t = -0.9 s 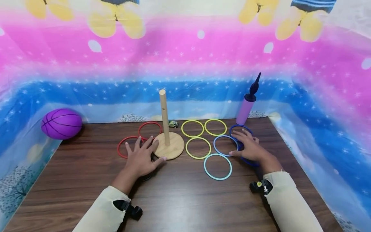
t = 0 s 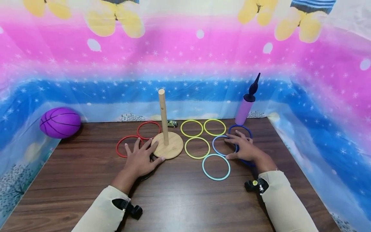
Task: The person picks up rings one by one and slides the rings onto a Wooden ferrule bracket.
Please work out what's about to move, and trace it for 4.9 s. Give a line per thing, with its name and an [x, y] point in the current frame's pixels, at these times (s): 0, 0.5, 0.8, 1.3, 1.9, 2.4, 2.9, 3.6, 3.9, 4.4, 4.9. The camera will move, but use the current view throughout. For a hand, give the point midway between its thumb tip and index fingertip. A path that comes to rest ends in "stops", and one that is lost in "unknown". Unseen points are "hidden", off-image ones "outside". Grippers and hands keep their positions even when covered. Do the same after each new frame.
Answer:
light blue ring: [225, 146] [225, 146] [225, 145] [226, 145] [225, 141] [220, 136] [214, 126] [198, 111] [189, 106] [180, 102] [168, 100]
right hand: [220, 146] [220, 147] [220, 147] [220, 145] [220, 141] [216, 137] [210, 128] [194, 113] [187, 108] [179, 103] [169, 101]

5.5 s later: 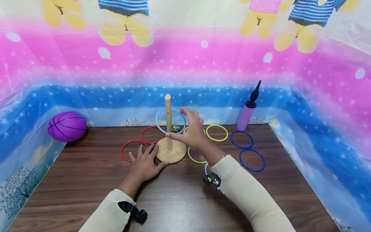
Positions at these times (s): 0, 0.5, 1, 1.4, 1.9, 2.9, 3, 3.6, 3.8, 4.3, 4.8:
light blue ring: [171, 122] [171, 134] [171, 141] [171, 144] [171, 146] stops
right hand: [171, 120] [170, 133] [169, 140] [169, 142] [168, 144] [168, 145] [168, 145] [172, 144] [174, 145] [186, 143] [199, 142]

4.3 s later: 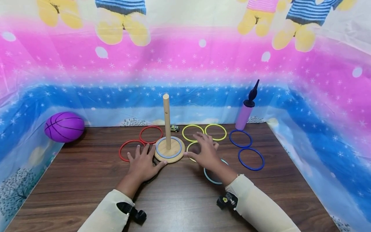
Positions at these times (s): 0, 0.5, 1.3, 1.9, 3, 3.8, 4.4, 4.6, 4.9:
turquoise ring: [217, 171] [217, 171] [217, 171] [218, 171] [219, 171] [219, 154] [215, 139] [214, 134] [209, 127]
right hand: [185, 142] [198, 142] [209, 157] [213, 166] [215, 170] [216, 155] [211, 142] [209, 136] [205, 130]

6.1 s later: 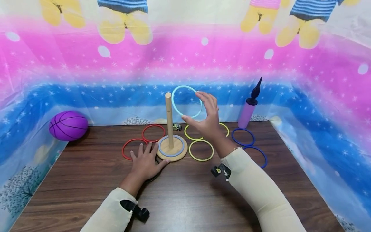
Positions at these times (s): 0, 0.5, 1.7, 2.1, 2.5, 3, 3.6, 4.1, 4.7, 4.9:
turquoise ring: [187, 102] [174, 102] [172, 132] [172, 136] [170, 141] [171, 144] stops
right hand: [186, 105] [174, 106] [172, 132] [171, 137] [169, 141] [169, 143] stops

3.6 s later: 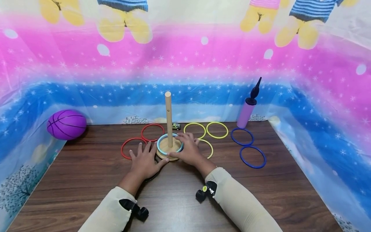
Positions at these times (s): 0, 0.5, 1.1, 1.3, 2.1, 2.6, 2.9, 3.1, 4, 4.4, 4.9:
right hand: [169, 144] [169, 144] [169, 144] [169, 144] [174, 143] [184, 143] [192, 142] [198, 140] [226, 131] [232, 132] [233, 135]

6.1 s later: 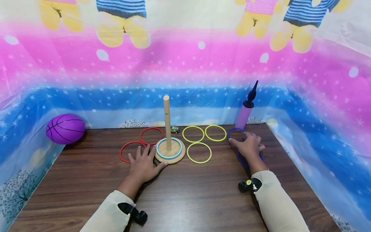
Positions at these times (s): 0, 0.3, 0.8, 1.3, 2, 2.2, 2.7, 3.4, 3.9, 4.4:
dark blue ring: [238, 137] [235, 134] [230, 129] [224, 123] [206, 114] [201, 110] [189, 104] [176, 106] [172, 113] [171, 127]
right hand: [231, 134] [227, 131] [223, 129] [216, 124] [201, 117] [196, 114] [185, 109] [173, 109] [171, 115] [169, 127]

